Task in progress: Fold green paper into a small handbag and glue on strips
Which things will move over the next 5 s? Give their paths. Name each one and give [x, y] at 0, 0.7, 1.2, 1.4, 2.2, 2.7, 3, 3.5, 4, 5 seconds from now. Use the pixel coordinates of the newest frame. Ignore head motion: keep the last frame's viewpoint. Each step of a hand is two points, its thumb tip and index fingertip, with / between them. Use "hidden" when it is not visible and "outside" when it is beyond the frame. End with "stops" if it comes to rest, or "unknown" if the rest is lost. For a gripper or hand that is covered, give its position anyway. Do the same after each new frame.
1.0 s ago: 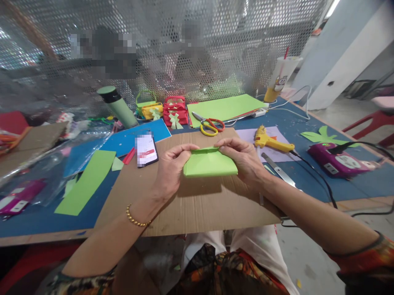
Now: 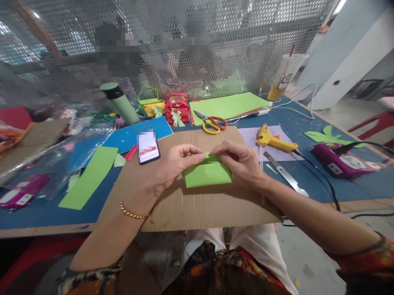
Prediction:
left hand: [212, 158]/[203, 155] [210, 160]/[199, 159] [202, 154]/[198, 156] [202, 155]/[199, 158] [203, 156]/[199, 158] [202, 156]/[199, 158] [202, 156]/[199, 158] [203, 156]/[199, 158] [210, 157]/[204, 161] [207, 155]/[203, 159]
right hand: [218, 154]/[210, 157] [213, 154]/[207, 147] [216, 141]/[214, 160] [209, 149]/[216, 163] [208, 150]/[217, 162] [208, 149]/[218, 162] [208, 149]/[217, 162] [208, 150]/[217, 161] [206, 155]/[211, 162] [213, 155]/[216, 163]

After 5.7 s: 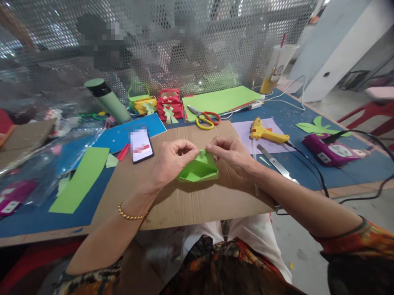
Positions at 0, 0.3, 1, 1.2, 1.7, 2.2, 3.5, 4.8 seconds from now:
folded green paper handbag: [199, 168] [199, 170] [199, 171] [199, 171] [200, 172] [200, 169] [205, 161] [203, 174]
left hand: [200, 151]/[198, 156] [200, 151]/[199, 156] [201, 153]/[199, 157] [201, 152]/[200, 157] [202, 153]/[200, 157] [202, 151]/[199, 155] [186, 130]/[190, 145] [211, 156]/[197, 162]
right hand: [203, 144]/[215, 158] [204, 145]/[213, 157] [197, 149]/[206, 160] [198, 149]/[206, 160] [198, 150]/[204, 159] [209, 134]/[209, 156] [206, 142]/[215, 152] [198, 154]/[213, 163]

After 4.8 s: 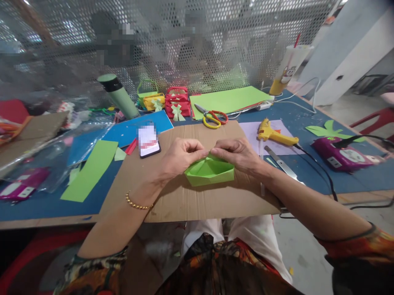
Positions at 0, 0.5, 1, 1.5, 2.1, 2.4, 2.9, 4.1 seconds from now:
left hand: [218, 153]/[204, 159] [206, 151]/[203, 157] [205, 151]/[202, 157] [209, 155]/[202, 159] [211, 153]/[201, 156] [204, 152]/[199, 159] [205, 137]/[200, 151] [210, 160]/[201, 166]
right hand: [206, 151]/[220, 161] [212, 144]/[225, 160] [215, 137]/[223, 157] [207, 147]/[227, 159] [207, 153]/[229, 161] [206, 153]/[227, 161] [211, 147]/[228, 159] [204, 155]/[224, 163]

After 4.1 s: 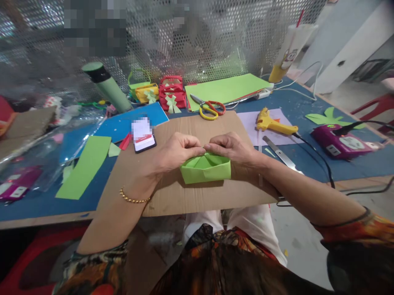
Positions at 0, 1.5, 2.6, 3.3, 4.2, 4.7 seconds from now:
folded green paper handbag: [206, 169] [202, 153] [213, 129] [208, 134] [203, 140] [201, 141]
left hand: [206, 152]/[198, 159] [209, 148]/[202, 151] [194, 119]/[201, 128] [204, 134]/[202, 131] [211, 142]/[207, 133] [208, 143]/[203, 133]
right hand: [200, 147]/[221, 155] [203, 139]/[214, 148] [218, 123]/[221, 126] [214, 128]/[214, 129] [208, 134]/[210, 141] [211, 131]/[210, 141]

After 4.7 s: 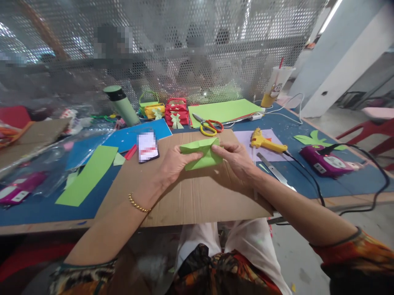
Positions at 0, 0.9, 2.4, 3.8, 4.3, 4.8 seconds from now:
folded green paper handbag: [201, 154] [204, 156] [206, 158] [206, 158] [206, 160] [205, 162]
left hand: [208, 157]/[204, 147] [213, 157]/[203, 158] [194, 150]/[194, 140] [193, 152]/[196, 140] [199, 147]/[195, 150] [196, 147]/[195, 152]
right hand: [210, 146]/[210, 155] [207, 150]/[209, 152] [210, 148]/[214, 150] [210, 149]/[215, 151] [208, 150]/[212, 155] [207, 153]/[213, 155]

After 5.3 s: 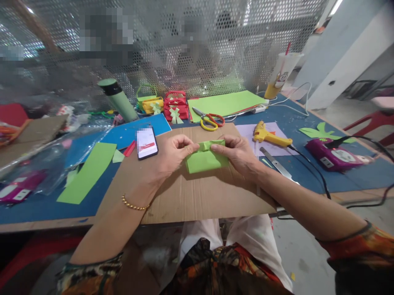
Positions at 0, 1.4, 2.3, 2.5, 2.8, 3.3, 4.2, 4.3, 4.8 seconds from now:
folded green paper handbag: [207, 158] [204, 165] [200, 160] [200, 161] [201, 163] [200, 160] [198, 161] [198, 161] [197, 171]
left hand: [207, 145]/[193, 150] [206, 149]/[205, 156] [204, 145]/[199, 149] [208, 148]/[200, 150] [209, 152]/[198, 159] [201, 150]/[193, 157] [202, 154]/[196, 158] [204, 155]/[196, 158] [202, 163]/[193, 169]
right hand: [208, 147]/[213, 149] [205, 147]/[212, 157] [207, 145]/[208, 156] [203, 152]/[207, 156] [204, 152]/[214, 158] [212, 134]/[214, 152] [207, 139]/[213, 156] [215, 128]/[213, 149] [203, 161]/[216, 169]

